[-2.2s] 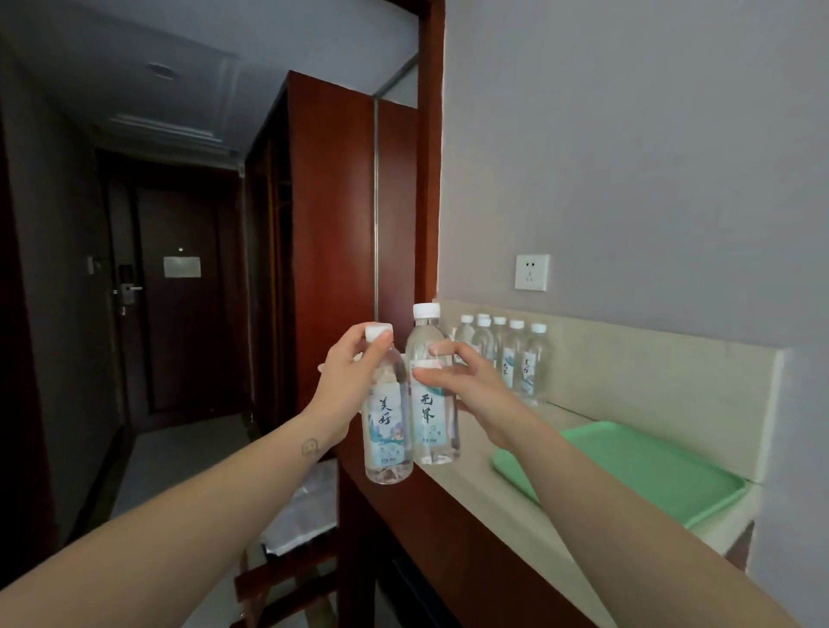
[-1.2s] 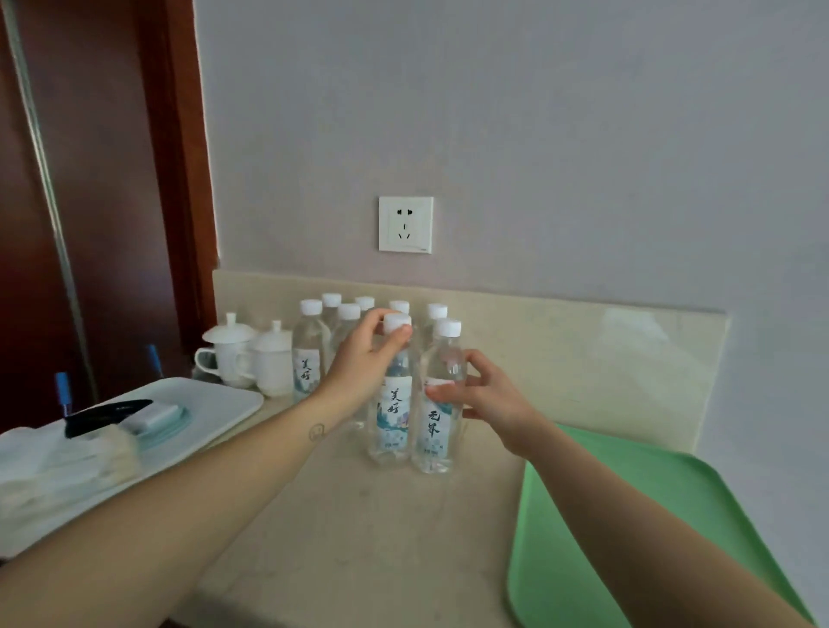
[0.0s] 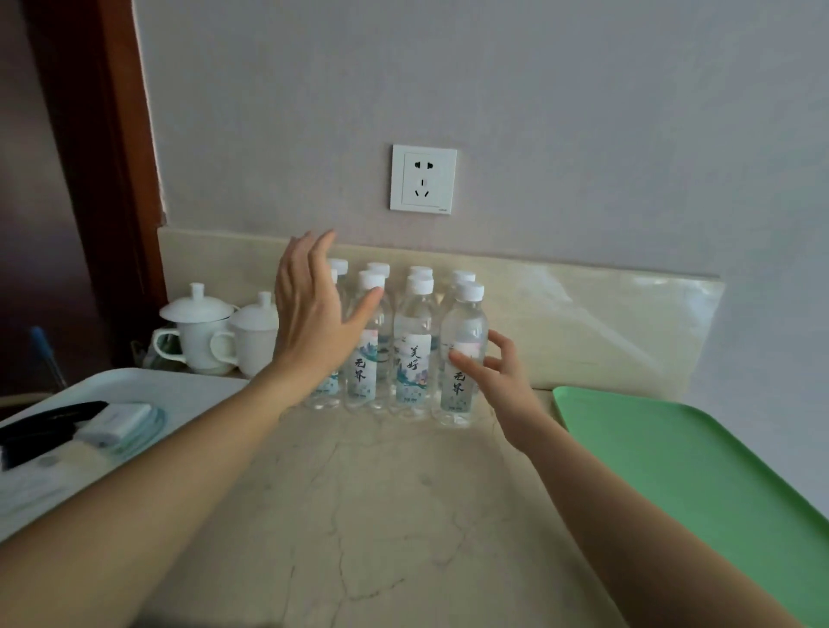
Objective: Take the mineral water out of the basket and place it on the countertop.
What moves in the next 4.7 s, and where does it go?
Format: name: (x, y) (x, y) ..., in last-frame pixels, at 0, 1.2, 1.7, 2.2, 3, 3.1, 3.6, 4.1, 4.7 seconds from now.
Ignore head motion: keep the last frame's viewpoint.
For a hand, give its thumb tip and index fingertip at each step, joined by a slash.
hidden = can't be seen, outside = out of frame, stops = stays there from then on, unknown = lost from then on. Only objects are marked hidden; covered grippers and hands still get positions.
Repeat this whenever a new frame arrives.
clear water bottle with white cap: (414, 350) (414, 350) (412, 350) (413, 350) (414, 352) (416, 353) (447, 353) stops
clear water bottle with white cap: (462, 356) (462, 354) (462, 353) (462, 353) (461, 356) (462, 356) (492, 358) stops
clear water bottle with white cap: (329, 337) (323, 338) (323, 338) (323, 338) (325, 340) (328, 340) (357, 341) stops
clear water bottle with white cap: (367, 344) (369, 344) (368, 344) (368, 344) (370, 346) (373, 347) (402, 347) stops
clear water bottle with white cap: (335, 325) (335, 325) (335, 325) (335, 325) (337, 324) (340, 325) (366, 327) stops
clear water bottle with white cap: (374, 329) (374, 329) (374, 329) (374, 329) (376, 329) (378, 330) (406, 332) stops
clear water bottle with white cap: (416, 333) (416, 333) (416, 333) (416, 333) (417, 334) (419, 334) (447, 336) stops
clear water bottle with white cap: (456, 338) (456, 338) (456, 338) (456, 338) (457, 339) (459, 339) (488, 341) stops
left hand: (376, 287)/(327, 236) (371, 391)/(298, 318) (370, 393)/(282, 318) (361, 397)/(294, 316) (353, 385)/(349, 345) (356, 385)/(354, 346) (388, 388)/(383, 348) (357, 386)/(344, 333) (390, 399)/(341, 320)
right hand: (448, 355)/(482, 331) (403, 396)/(479, 342) (415, 393)/(484, 344) (436, 396)/(464, 361) (427, 400)/(465, 349) (429, 400)/(466, 349) (459, 401)/(491, 352) (479, 406)/(501, 366) (435, 398)/(525, 341)

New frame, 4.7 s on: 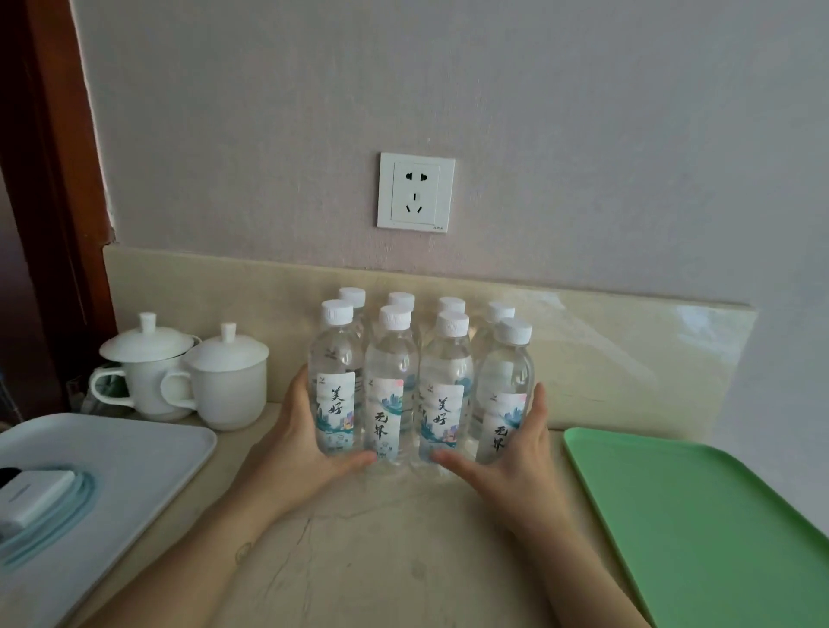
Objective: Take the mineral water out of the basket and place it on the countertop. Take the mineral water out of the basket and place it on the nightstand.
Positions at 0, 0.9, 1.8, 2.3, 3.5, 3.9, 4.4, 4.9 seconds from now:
clear water bottle with white cap: (337, 385) (338, 384) (339, 383) (340, 383) (364, 409) hidden hidden hidden
left hand: (377, 457)/(320, 356) (388, 458)/(316, 356) (367, 444)/(330, 363) (351, 444)/(335, 377) (529, 390)/(471, 276) outside unknown
right hand: (431, 454)/(535, 380) (432, 460)/(513, 389) (451, 453)/(506, 398) (474, 454)/(505, 409) (598, 392)/(661, 346) outside unknown

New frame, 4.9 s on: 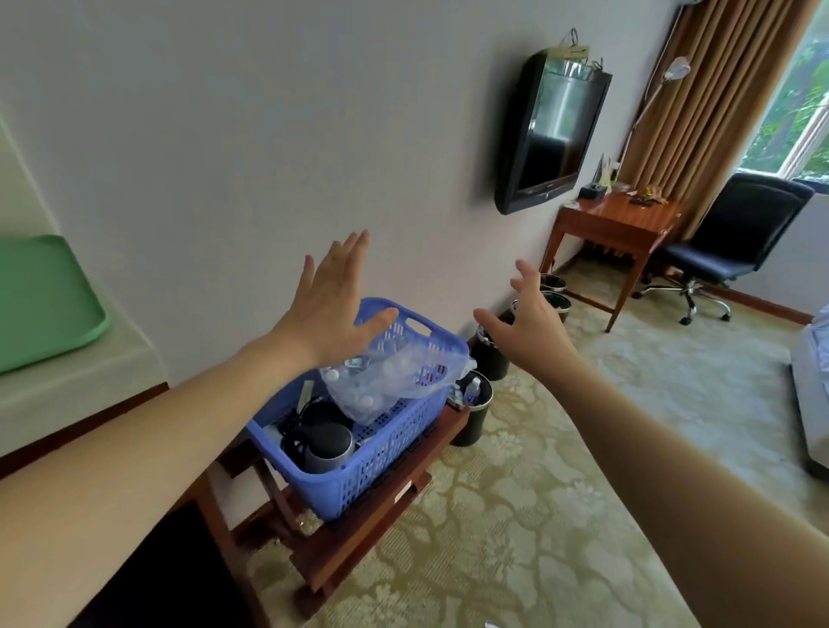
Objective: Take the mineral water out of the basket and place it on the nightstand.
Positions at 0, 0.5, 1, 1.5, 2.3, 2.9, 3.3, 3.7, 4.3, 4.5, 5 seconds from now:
clear water bottle with white cap: hidden hidden hidden hidden (337, 380) (337, 380) (350, 366) (357, 332) (394, 289) (432, 288) (565, 294)
clear water bottle with white cap: hidden hidden hidden hidden (378, 353) (378, 358) (372, 338) (382, 317) (426, 284) (467, 282) (621, 297)
left hand: (394, 308)/(363, 230) (385, 277)/(358, 222) (372, 278)/(343, 236) (368, 286)/(336, 256) (356, 355)/(336, 343) (334, 378)/(328, 369) (356, 349)/(345, 343) (358, 311)/(356, 309) (404, 262)/(403, 262) (446, 255)/(444, 256) (595, 259)/(592, 262)
right hand: (475, 310)/(517, 259) (429, 282)/(459, 242) (398, 284)/(421, 252) (386, 291)/(396, 265) (384, 350)/(379, 344) (376, 368)/(376, 376) (376, 346)/(373, 343) (382, 318)/(373, 317) (421, 272)/(418, 266) (465, 270)/(463, 261) (625, 279)/(624, 271)

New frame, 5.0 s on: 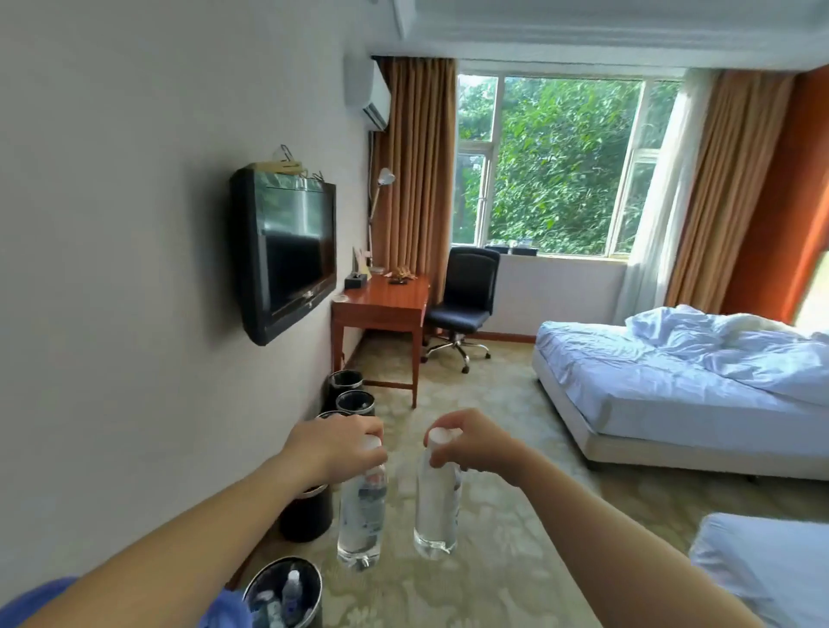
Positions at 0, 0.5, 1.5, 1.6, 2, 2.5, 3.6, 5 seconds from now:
clear water bottle with white cap: (361, 509) (539, 456) (598, 367) (599, 363) (626, 367) (680, 355) (714, 328) outside
clear water bottle with white cap: (438, 500) (608, 453) (628, 357) (632, 352) (665, 358) (716, 347) (738, 323) outside
left hand: (385, 450)/(381, 449) (561, 409)/(555, 405) (619, 340)/(611, 341) (619, 339)/(616, 338) (644, 339)/(640, 340) (697, 331)/(691, 330) (732, 311)/(728, 311) outside
right hand: (431, 464)/(425, 445) (590, 428)/(590, 418) (628, 342)/(628, 337) (631, 339)/(632, 334) (666, 340)/(669, 341) (715, 334)/(715, 332) (743, 315)/(743, 314) outside

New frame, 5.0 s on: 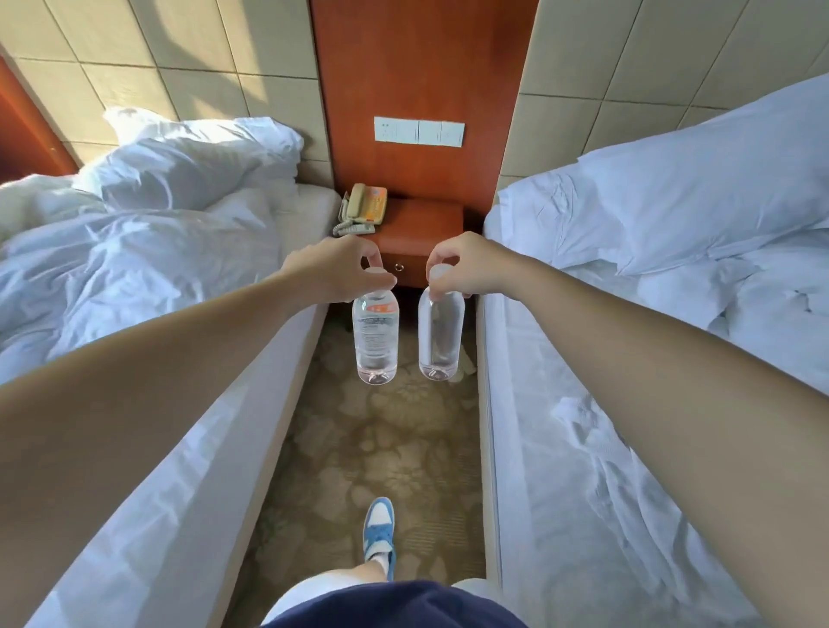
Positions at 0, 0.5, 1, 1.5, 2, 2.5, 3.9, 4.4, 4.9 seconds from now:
clear water bottle with white cap: (376, 331) (387, 242) (401, 209) (411, 180) (413, 181) (396, 194) (393, 209) stops
clear water bottle with white cap: (440, 328) (439, 236) (442, 201) (450, 173) (449, 178) (421, 187) (406, 205) stops
left hand: (397, 280)/(377, 283) (401, 186)/(388, 185) (418, 154)/(407, 153) (427, 124)/(420, 125) (426, 127)/(419, 130) (408, 146)/(402, 147) (398, 169)/(400, 169) (393, 171)/(400, 171) (399, 166)/(401, 161)
right hand: (428, 296)/(424, 283) (427, 191)/(427, 181) (438, 154)/(437, 147) (450, 131)/(450, 125) (448, 135)/(446, 131) (425, 147)/(420, 142) (411, 169)/(403, 169) stops

